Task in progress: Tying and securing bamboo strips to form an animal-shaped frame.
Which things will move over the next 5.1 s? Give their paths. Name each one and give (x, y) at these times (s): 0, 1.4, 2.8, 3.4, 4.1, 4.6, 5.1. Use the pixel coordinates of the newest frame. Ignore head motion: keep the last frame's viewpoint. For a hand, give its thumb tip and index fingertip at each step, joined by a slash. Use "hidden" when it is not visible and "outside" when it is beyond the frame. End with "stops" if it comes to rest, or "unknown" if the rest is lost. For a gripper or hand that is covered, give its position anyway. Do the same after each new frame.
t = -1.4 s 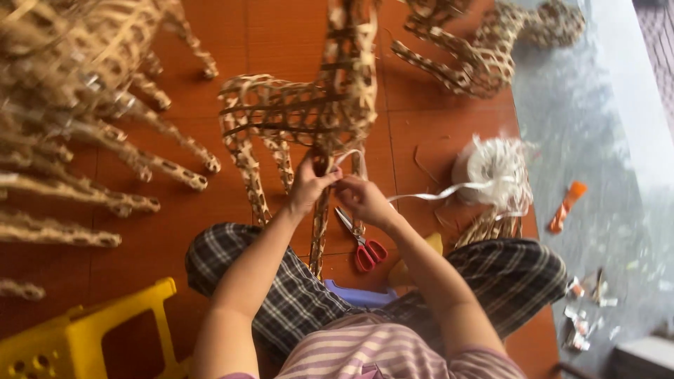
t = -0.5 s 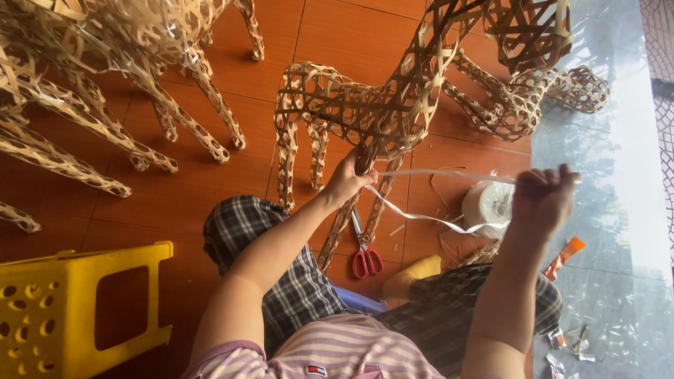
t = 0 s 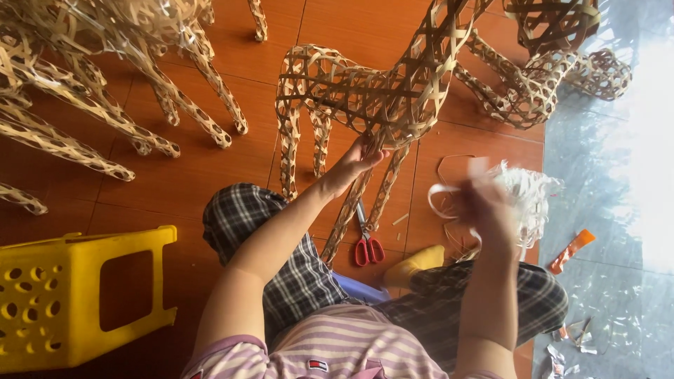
woven bamboo animal frame: (381, 97) (380, 100) (385, 109) (386, 105) (379, 107) (387, 112) (385, 117)
white plastic tying ribbon: (434, 196) (446, 226) (455, 254) (461, 244) (401, 211) (363, 207) (365, 203)
left hand: (380, 161)/(382, 137) (373, 150)/(386, 156) (389, 165)/(383, 170) (389, 167)/(387, 165) (385, 157)/(381, 157) (380, 160)/(374, 167) (387, 165)/(381, 173)
right hand: (471, 181)/(460, 196) (393, 152)/(392, 149) (393, 176)/(392, 160) (392, 164)/(388, 152) (390, 162)/(387, 154) (405, 162)/(407, 163) (406, 173)/(410, 174)

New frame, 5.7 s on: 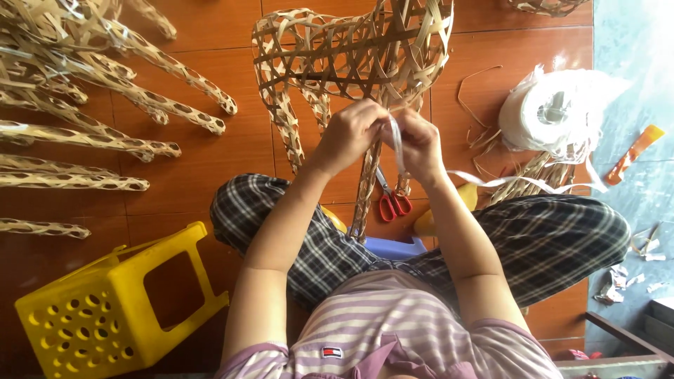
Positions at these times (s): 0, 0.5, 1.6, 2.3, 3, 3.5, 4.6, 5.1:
woven bamboo animal frame: (371, 58) (368, 54) (372, 54) (364, 50) (360, 29) (351, 27) (367, 23) (370, 36)
red-handled scissors: (390, 197) (390, 197) (390, 197) (390, 197) (390, 197) (384, 200) (435, 175) (397, 133)
white plastic tying ribbon: (458, 175) (460, 186) (437, 130) (389, 171) (368, 159) (375, 162) (393, 162) (397, 176)
left hand: (389, 122)/(388, 121) (382, 113)/(387, 110) (377, 118)/(380, 120) (380, 119)/(383, 126) (361, 115)/(361, 112) (366, 110)/(367, 114) (370, 113)/(372, 118) (374, 121)/(376, 125)
right hand: (384, 136)/(387, 133) (385, 121)/(384, 117) (401, 103)/(402, 99) (364, 201)/(362, 190) (361, 172)/(364, 164) (389, 195)/(392, 197) (429, 187)/(426, 178) (393, 144)/(395, 146)

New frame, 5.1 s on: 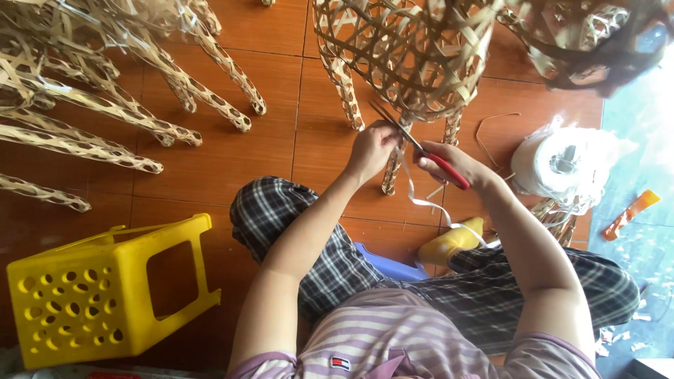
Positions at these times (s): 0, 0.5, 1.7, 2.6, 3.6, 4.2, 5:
woven bamboo animal frame: (409, 58) (412, 60) (406, 65) (384, 49) (385, 42) stops
red-handled scissors: (423, 154) (419, 156) (439, 171) stops
white plastic tying ribbon: (413, 195) (412, 204) (437, 149) (479, 204) (482, 212) (436, 126) (506, 123)
left hand: (398, 138)/(399, 142) (404, 146)/(406, 148) (394, 116)/(391, 92) (408, 84)/(392, 60) (407, 76)/(412, 85) (405, 77)/(417, 75) (409, 77)/(419, 83)
right hand: (419, 164)/(417, 165) (414, 165)/(412, 164) (428, 155)/(416, 162) (401, 129)/(402, 125) (410, 138)/(414, 126) (449, 131)/(446, 126) (434, 86)/(437, 92)

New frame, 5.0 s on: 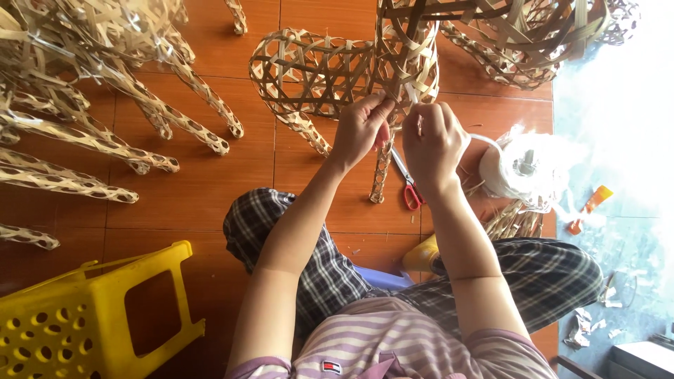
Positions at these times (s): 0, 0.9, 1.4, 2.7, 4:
woven bamboo animal frame: (363, 72) (359, 100) (360, 111) (359, 116) (354, 117)
white plastic tying ribbon: (479, 138) (441, 152) (430, 142) (506, 184) (416, 152)
left hand: (389, 102)/(399, 107) (393, 91)/(405, 100) (383, 86)/(379, 89) (389, 90)/(387, 96) (377, 93)/(371, 97)
right hand: (413, 108)/(416, 114) (401, 86)/(396, 97) (395, 80)/(388, 87) (395, 101)/(399, 99) (384, 94)/(382, 87)

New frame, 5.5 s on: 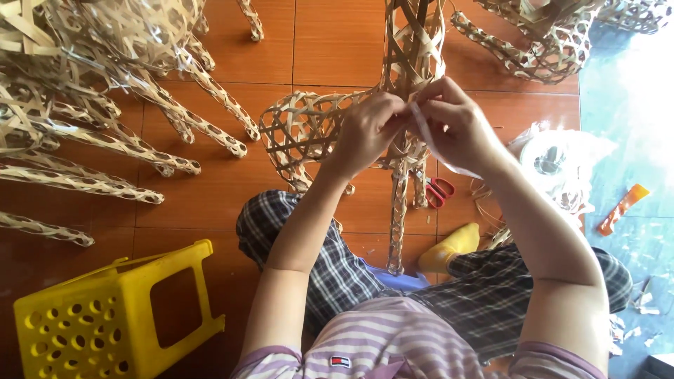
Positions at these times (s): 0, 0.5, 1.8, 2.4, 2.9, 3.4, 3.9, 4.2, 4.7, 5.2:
woven bamboo animal frame: (369, 126) (371, 126) (383, 129) (393, 110) (364, 57) (370, 52) (372, 60) (377, 57) (387, 62) (388, 72)
red-handled scissors: (433, 188) (433, 188) (433, 188) (433, 188) (422, 180) (425, 193) (423, 207) (385, 239) (405, 126) (394, 229)
white plastic tying ribbon: (437, 153) (490, 103) (504, 155) (458, 167) (428, 165) (434, 159) (430, 158) (427, 163) (486, 171) (436, 165)
left hand: (413, 115)/(410, 112) (401, 111)/(405, 107) (405, 120)/(399, 134) (417, 121)/(417, 127) (385, 110)/(379, 111) (397, 101)/(393, 106) (379, 98)/(381, 104) (379, 100)/(382, 109) (385, 108)/(391, 114) (378, 107)/(381, 116)
right hand: (414, 119)/(417, 116) (411, 116)/(407, 103) (425, 106)/(436, 117) (394, 217)/(402, 216) (404, 188)/(413, 184) (418, 205)/(424, 196) (423, 199)/(426, 200) (382, 246)/(384, 241) (413, 135)/(393, 145) (391, 234)/(390, 238)

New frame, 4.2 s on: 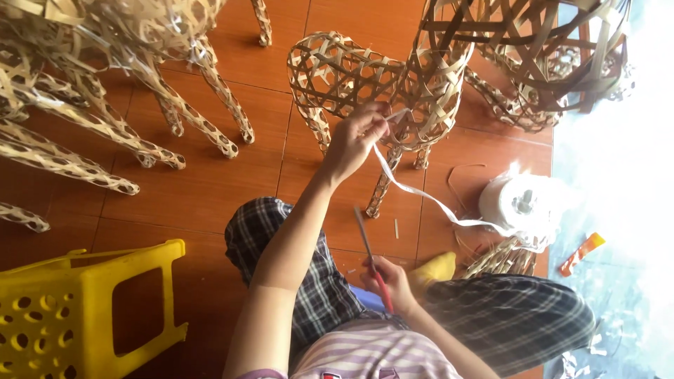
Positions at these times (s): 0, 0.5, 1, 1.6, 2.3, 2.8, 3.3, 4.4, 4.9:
woven bamboo animal frame: (388, 86) (397, 93) (396, 102) (401, 100) (391, 99) (388, 95) (392, 99) (403, 99) (400, 102)
red-handled scissors: (373, 265) (409, 157) (379, 254) (378, 232) stops
white plastic tying ribbon: (423, 195) (480, 210) (433, 198) (457, 236) (493, 194) (467, 191) hidden (526, 234) (504, 214)
left hand: (384, 128)/(386, 136) (389, 137)/(394, 143) (383, 134)/(385, 143) (397, 166)/(400, 164) (398, 149)/(390, 141) (399, 147)/(393, 141) (405, 143)/(388, 120) (414, 142)/(410, 148) (409, 142)/(408, 146)
right hand: (367, 271)/(370, 266) (417, 167)/(394, 173) (377, 259)/(374, 263) (396, 179)/(405, 160) (443, 143)/(443, 141) (425, 152)/(420, 162) (418, 150)/(422, 167) (419, 148)/(404, 150) (415, 164)/(428, 144)

